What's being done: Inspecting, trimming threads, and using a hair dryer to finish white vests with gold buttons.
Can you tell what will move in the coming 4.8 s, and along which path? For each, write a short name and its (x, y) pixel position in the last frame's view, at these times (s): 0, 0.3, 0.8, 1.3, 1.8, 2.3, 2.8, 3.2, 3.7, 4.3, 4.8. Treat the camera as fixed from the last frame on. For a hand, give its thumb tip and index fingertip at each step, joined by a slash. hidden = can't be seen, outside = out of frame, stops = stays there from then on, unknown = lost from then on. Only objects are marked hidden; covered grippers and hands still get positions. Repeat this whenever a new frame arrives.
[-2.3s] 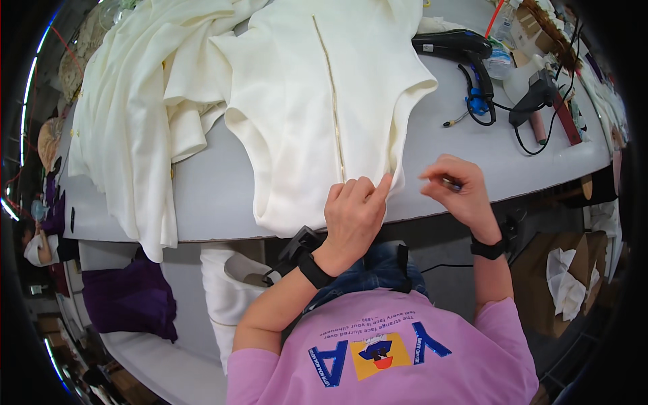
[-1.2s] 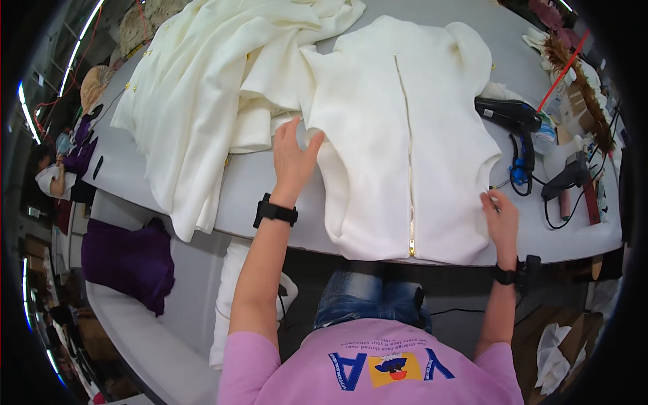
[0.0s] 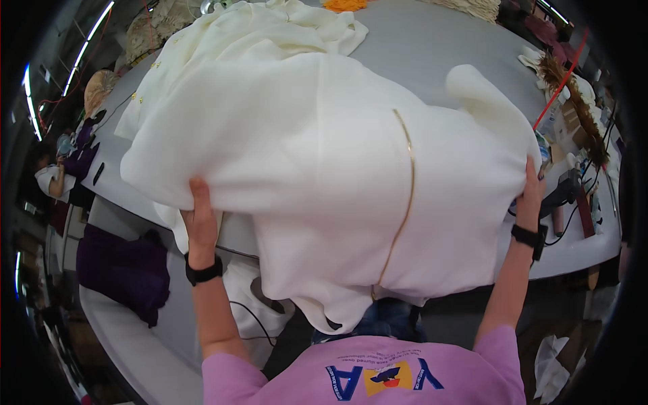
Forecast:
white vest with gold back zipper: (364, 172) (351, 214) (343, 223) (328, 257) (332, 243) (326, 243) (330, 241) (334, 258) (326, 262) (321, 245) (318, 245)
small thread snips with blue grip: (504, 228) (507, 229) (482, 237) (458, 234) (428, 197) (390, 204) (367, 195) (346, 238) (336, 245) (326, 221) (289, 187)
left hand: (196, 175)/(204, 160) (257, 271)/(269, 268) (333, 308)/(326, 284) (311, 347)/(310, 326) (253, 185)/(249, 175) (283, 227)/(289, 219) (315, 280)/(314, 274) (319, 251)/(318, 245) (314, 254)/(310, 255) (254, 183)/(252, 182) (257, 184)/(255, 186)
right hand: (527, 157)/(524, 154) (494, 237)/(493, 232) (462, 255)/(463, 233) (443, 261)/(444, 245) (416, 200)/(423, 196) (376, 207)/(383, 205) (356, 209)/(356, 207) (341, 248)/(346, 239) (337, 251)/(340, 241) (328, 222)/(323, 207) (291, 197)/(297, 189)

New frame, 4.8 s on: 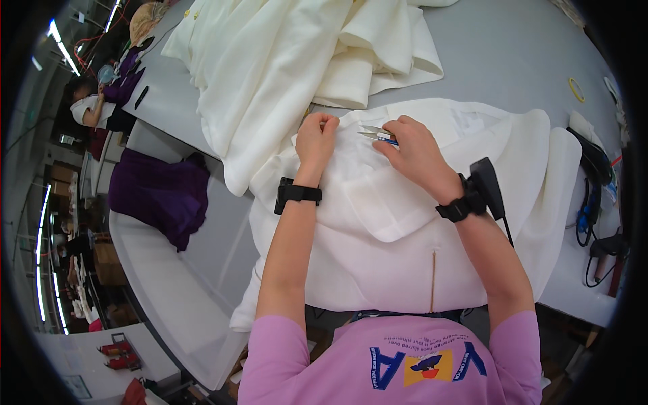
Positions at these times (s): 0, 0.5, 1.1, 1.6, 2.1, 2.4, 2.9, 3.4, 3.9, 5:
white vest with gold back zipper: (395, 208) (395, 203) (396, 213) (409, 215) (431, 215) (419, 211) (407, 213) (223, 300) (267, 264) (280, 292)
white vest with gold buttons: (278, 66) (278, 66) (278, 66) (278, 66) (278, 66) (278, 66) (278, 66) (278, 66) (278, 66) (346, 71)
small thread snips with blue grip: (380, 135) (386, 113) (432, 210) (467, 205) (504, 192) (543, 189) (497, 243) (305, 204) (369, 180) (491, 116)
left hand: (335, 121)/(331, 123) (317, 111)/(321, 115) (361, 197)/(347, 154) (396, 287)/(402, 286) (384, 284)/(401, 275) (319, 254)/(300, 226) (386, 263)/(327, 222) (172, 329)/(164, 309) (306, 268)/(275, 245) (407, 198)/(397, 197)
right hand: (380, 147)/(388, 138) (372, 111)/(381, 108) (435, 211)/(432, 202) (463, 209)/(470, 196) (500, 196)/(510, 189) (535, 185)/(540, 184) (475, 253)/(490, 228) (272, 258)/(281, 223) (349, 179)/(351, 178) (487, 105)/(466, 118)

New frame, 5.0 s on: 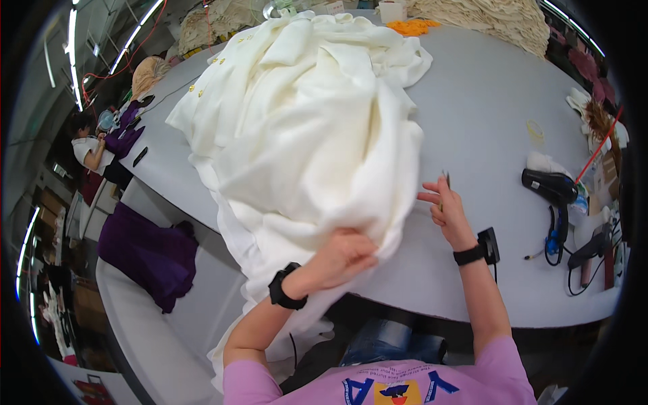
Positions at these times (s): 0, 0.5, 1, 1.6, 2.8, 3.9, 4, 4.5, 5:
white vest with gold buttons: (324, 167) (392, 240) (420, 232) (542, 273) (419, 254) (445, 257) (449, 243) (443, 241) (439, 240)
small thread snips with blue grip: (447, 183) (501, 210) (517, 218) hidden (454, 246) (532, 175) (521, 155) (494, 224) (473, 202)
left hand: (375, 261)/(367, 261) (387, 295)/(389, 254) (441, 329)/(448, 281) (512, 315)/(526, 238) (403, 244)/(403, 220) (384, 272)/(395, 224) (398, 247)/(407, 200) (419, 227)/(432, 202) (428, 214)/(428, 210)
right hand: (442, 175)/(426, 189) (480, 209)/(480, 206) (504, 214)/(506, 218) (585, 63)/(568, 57) (448, 246)/(450, 241) (522, 174)/(529, 170) (517, 153)/(522, 148) (487, 228)/(486, 227) (466, 207)/(470, 210)

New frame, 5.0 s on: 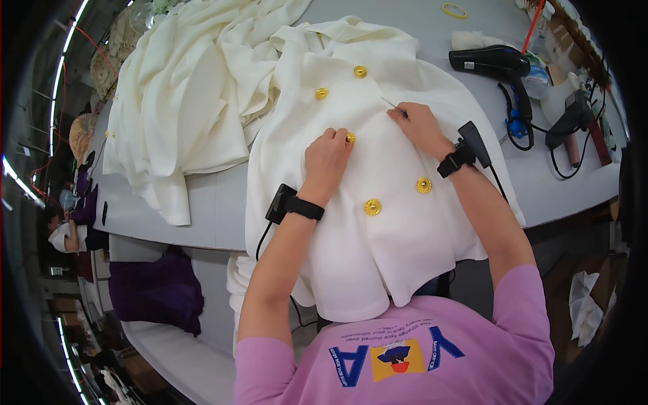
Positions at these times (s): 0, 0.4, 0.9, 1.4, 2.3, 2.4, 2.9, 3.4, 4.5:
white vest with gold buttons: (373, 162) (372, 165) (371, 167) (388, 148) (400, 122) stops
small thread snips with blue grip: (397, 108) (407, 106) (440, 172) (456, 144) (508, 202) (521, 198) (498, 163) (502, 178) (481, 175)
left hand: (346, 141)/(345, 136) (346, 141)/(342, 138) (338, 216)/(339, 206) (343, 166)/(326, 134) (395, 198)/(395, 186) (386, 169)/(386, 161) (374, 133)/(370, 116) (472, 172)/(468, 160) (462, 162)/(458, 162)
right hand: (391, 116)/(398, 117) (391, 119)/(402, 123) (433, 187)/(435, 177) (446, 156)/(450, 135) (502, 208)/(502, 200) (507, 194)/(506, 195) (489, 166)/(495, 174) (491, 177)/(494, 182) (479, 175)/(484, 180)

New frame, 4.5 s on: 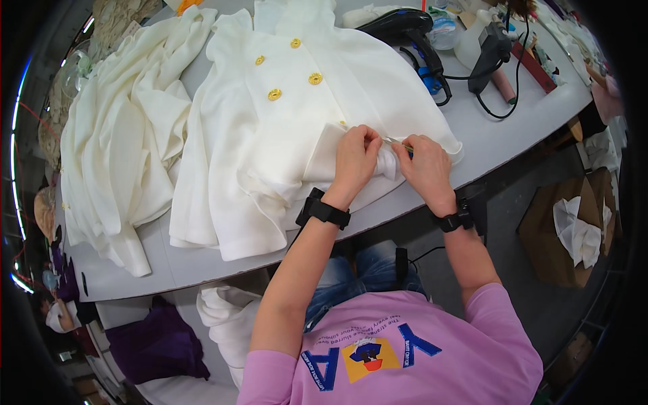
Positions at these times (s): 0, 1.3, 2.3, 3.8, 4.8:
white vest with gold buttons: (304, 122) (298, 126) (286, 129) (282, 132) (271, 122)
small thread snips with blue grip: (401, 145) (396, 141) (324, 134) (314, 163) (355, 98)
left hand: (377, 139)/(374, 140) (246, 233)/(223, 205) (249, 198)/(256, 186) (254, 195)/(268, 184) (158, 206)/(169, 204)
right hand: (398, 146)/(407, 149) (386, 146)/(394, 137) (308, 146)/(312, 150) (292, 178)/(296, 178) (335, 105)/(347, 117)

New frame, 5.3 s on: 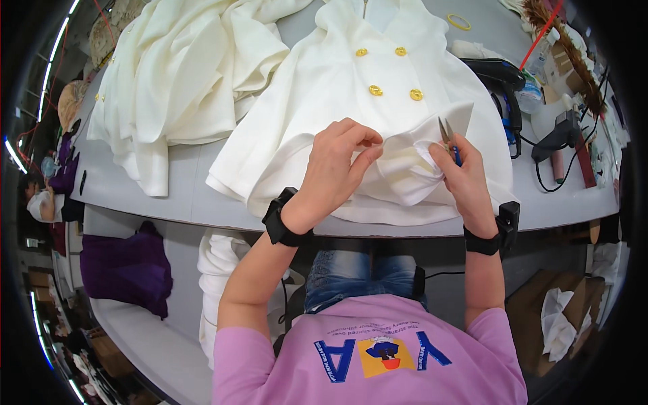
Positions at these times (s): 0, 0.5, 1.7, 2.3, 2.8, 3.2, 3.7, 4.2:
white vest with gold buttons: (380, 116) (372, 119) (395, 112) (399, 115) (398, 101) (383, 87) (377, 94) (383, 98)
small thread snips with blue grip: (450, 142) (464, 167) (515, 144) (515, 161) (522, 171) hidden hidden hidden
small white folded cloth: (473, 50) (473, 50) (473, 50) (473, 50) (473, 50) (473, 50) (462, 30) hidden
left hand: (376, 159)/(378, 140) (391, 159)/(397, 165) (302, 131)/(312, 127) (305, 113)/(313, 116) (318, 108)/(328, 112) (326, 113)/(333, 122) (343, 113)/(346, 118) (365, 114)/(354, 103)
right hand: (431, 147)/(436, 158) (430, 163)/(435, 163) (508, 145)/(518, 144) (512, 166)/(516, 157) (519, 111)/(524, 105) (483, 62)/(477, 48) (477, 44)/(468, 16) (410, 124)/(378, 91)

